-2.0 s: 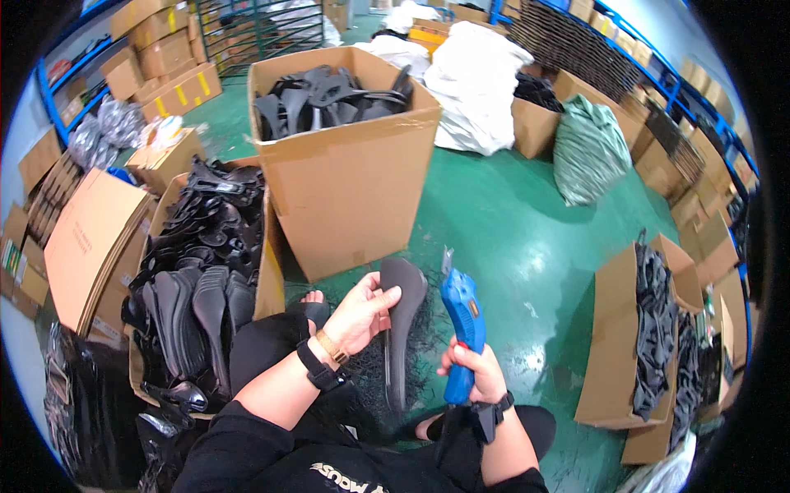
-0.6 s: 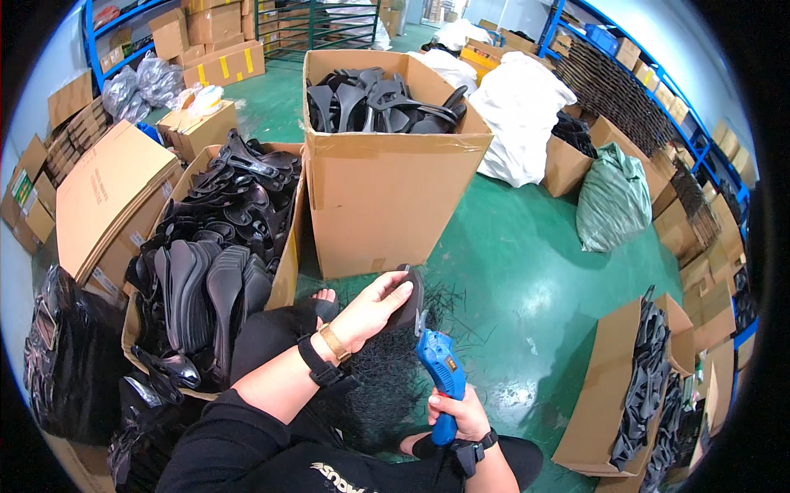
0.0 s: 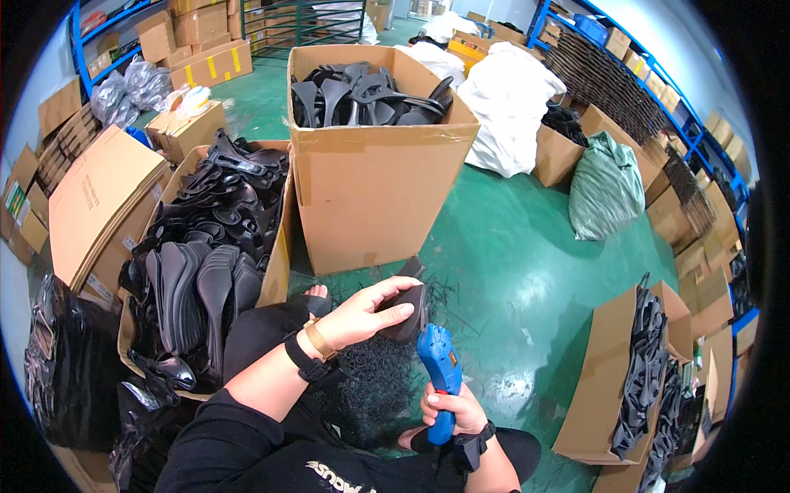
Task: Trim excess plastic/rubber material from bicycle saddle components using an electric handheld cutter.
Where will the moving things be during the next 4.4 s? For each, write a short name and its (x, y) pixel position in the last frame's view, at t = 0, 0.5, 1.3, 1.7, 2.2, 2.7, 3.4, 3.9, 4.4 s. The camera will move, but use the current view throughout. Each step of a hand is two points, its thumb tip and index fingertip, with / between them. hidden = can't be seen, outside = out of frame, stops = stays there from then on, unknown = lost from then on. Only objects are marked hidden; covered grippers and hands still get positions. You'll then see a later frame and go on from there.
blue electric cutter: (446, 372) (452, 364) (465, 339) (478, 334) (438, 364) (437, 359) (463, 335) (436, 364) (433, 370)
black split bicycle saddle piece: (405, 306) (413, 316) (405, 329) (419, 314) (387, 272) (395, 285) (419, 301) (395, 271) (395, 254)
left hand: (413, 310)/(422, 287) (413, 338)/(428, 311) (430, 368)/(436, 346) (428, 342)/(429, 328) (378, 275)/(395, 276) (387, 286)/(407, 289) (421, 314)/(416, 305) (386, 278)/(397, 288) (381, 263)/(383, 257)
right hand: (429, 399)/(431, 399) (438, 389)/(438, 390) (447, 361)/(454, 349) (459, 352)/(466, 343) (421, 387)/(424, 384) (418, 382)/(422, 381) (442, 358)/(448, 347) (418, 390)/(421, 384) (421, 396)/(423, 392)

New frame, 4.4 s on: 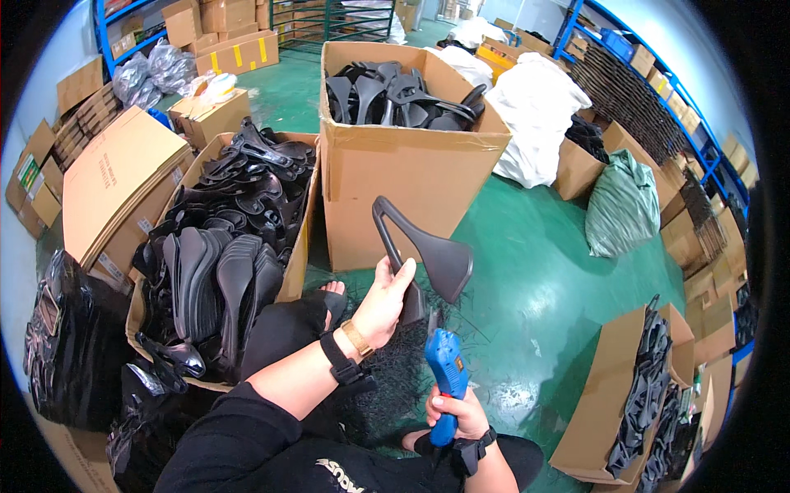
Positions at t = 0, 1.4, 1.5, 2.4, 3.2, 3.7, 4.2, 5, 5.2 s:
blue electric cutter: (449, 375) (440, 386) (440, 388) (446, 366) (452, 364) (456, 366) (484, 358) (522, 340) (521, 338)
black split bicycle saddle piece: (422, 256) (444, 290) (446, 292) (456, 331) (455, 337) (450, 342) (446, 347) (460, 367) (464, 385)
left hand: (409, 265)/(409, 259) (415, 267)/(424, 250) (419, 272)/(429, 263) (436, 314)/(443, 291) (436, 317)/(446, 296) unknown
right hand: (436, 399)/(437, 395) (426, 409)/(426, 406) (425, 414)/(425, 408) (442, 391)/(436, 388) (455, 388)/(445, 384) (452, 386)/(440, 369) (464, 368)/(464, 361) (499, 360)/(503, 350) (485, 363)/(495, 345)

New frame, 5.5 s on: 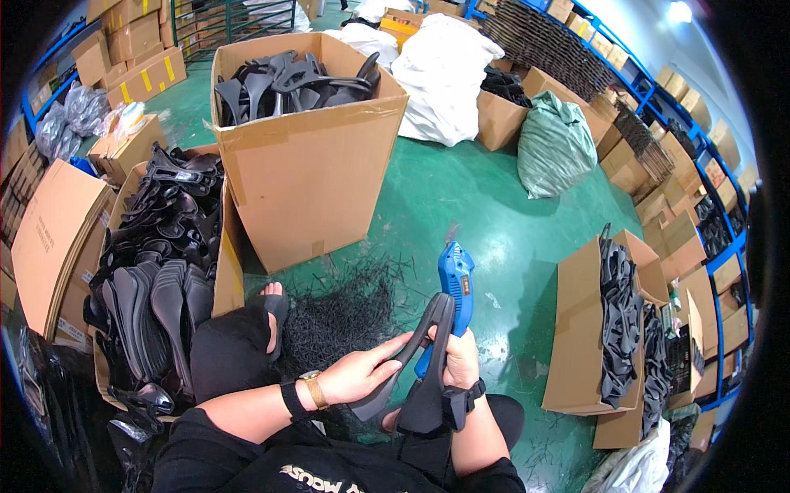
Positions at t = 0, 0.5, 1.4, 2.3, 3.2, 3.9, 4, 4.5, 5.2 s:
blue electric cutter: (458, 298) (455, 297) (480, 304) (461, 318) (421, 315) (396, 363) (391, 365) (395, 344) (391, 333)
black split bicycle saddle piece: hidden hidden hidden (178, 309) (348, 279) (315, 245) (319, 248) (342, 270) (329, 299)
left hand: (399, 364)/(410, 334) (397, 368)/(412, 339) (476, 479)/(529, 461) (182, 350)/(167, 341) (385, 312)/(400, 309) (324, 264)/(342, 262) (328, 270)/(346, 265) (351, 294)/(368, 286) (312, 266)/(341, 271)
right hand: (431, 333)/(433, 320) (429, 327)/(434, 320) (462, 319)/(463, 317) (449, 334)/(448, 326) (406, 344)/(402, 330) (390, 389)/(388, 385) (386, 392)/(385, 388) (386, 374)/(387, 368) (379, 360)/(382, 348)

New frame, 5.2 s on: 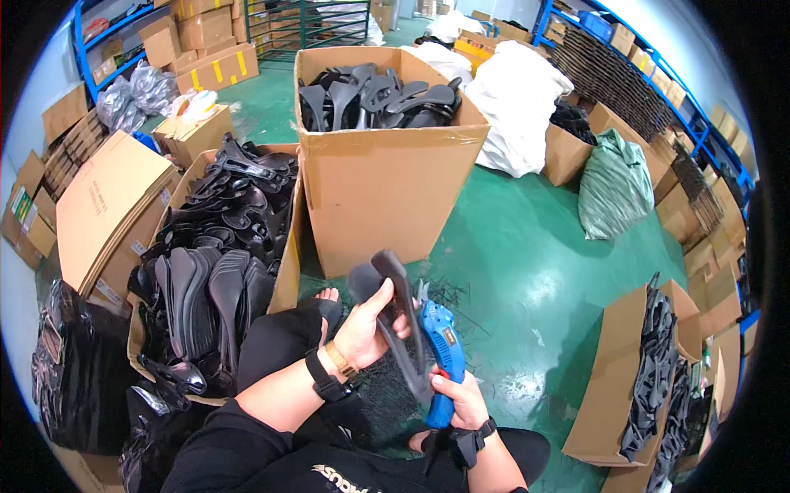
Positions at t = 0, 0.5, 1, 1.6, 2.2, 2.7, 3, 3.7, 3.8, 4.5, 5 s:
blue electric cutter: (447, 355) (435, 378) (447, 362) (455, 375) (495, 338) (497, 340) (479, 350) (448, 375) (450, 374) (450, 375) (462, 363)
black split bicycle saddle piece: (395, 314) (388, 333) (393, 352) (394, 348) (420, 356) (424, 337) (400, 316) (396, 305) (398, 303) (379, 280) (387, 275)
left hand: (384, 280)/(411, 288) (389, 289)/(402, 316) (404, 313)/(413, 336) (408, 318)/(410, 347) (441, 359)/(444, 341) (457, 362)/(459, 356) (417, 311)/(425, 318) (404, 305)/(414, 313) (414, 315)/(427, 314) (398, 316)/(409, 293) (398, 309)/(396, 312)
right hand: (431, 379)/(434, 368) (423, 399)/(423, 398) (431, 387)/(434, 384) (440, 402)/(444, 400) (475, 363)/(478, 349) (474, 361)/(484, 347) (467, 375)/(462, 369) (432, 402)/(435, 401) (436, 401)/(437, 400) (433, 401)/(437, 398) (446, 389)/(448, 386)

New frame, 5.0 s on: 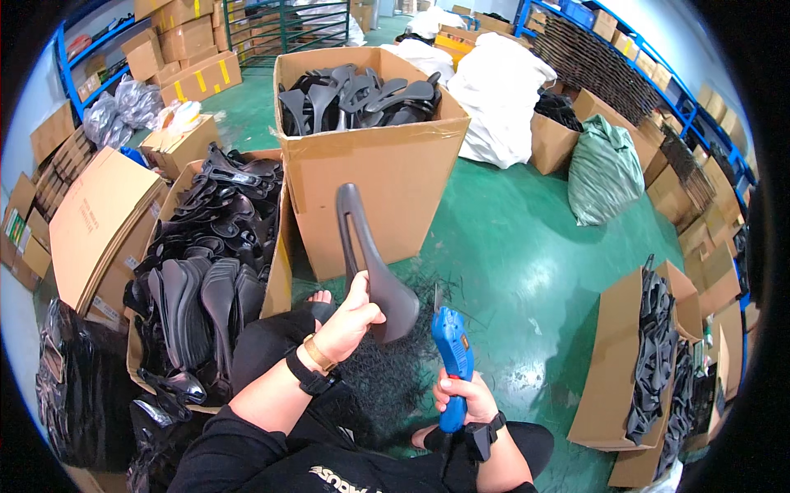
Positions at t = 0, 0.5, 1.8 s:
blue electric cutter: (457, 357) (441, 371) (440, 373)
black split bicycle saddle piece: (375, 274) (371, 273) (406, 300)
right hand: (441, 384)/(444, 381) (426, 398)/(429, 394) (427, 400)/(429, 395)

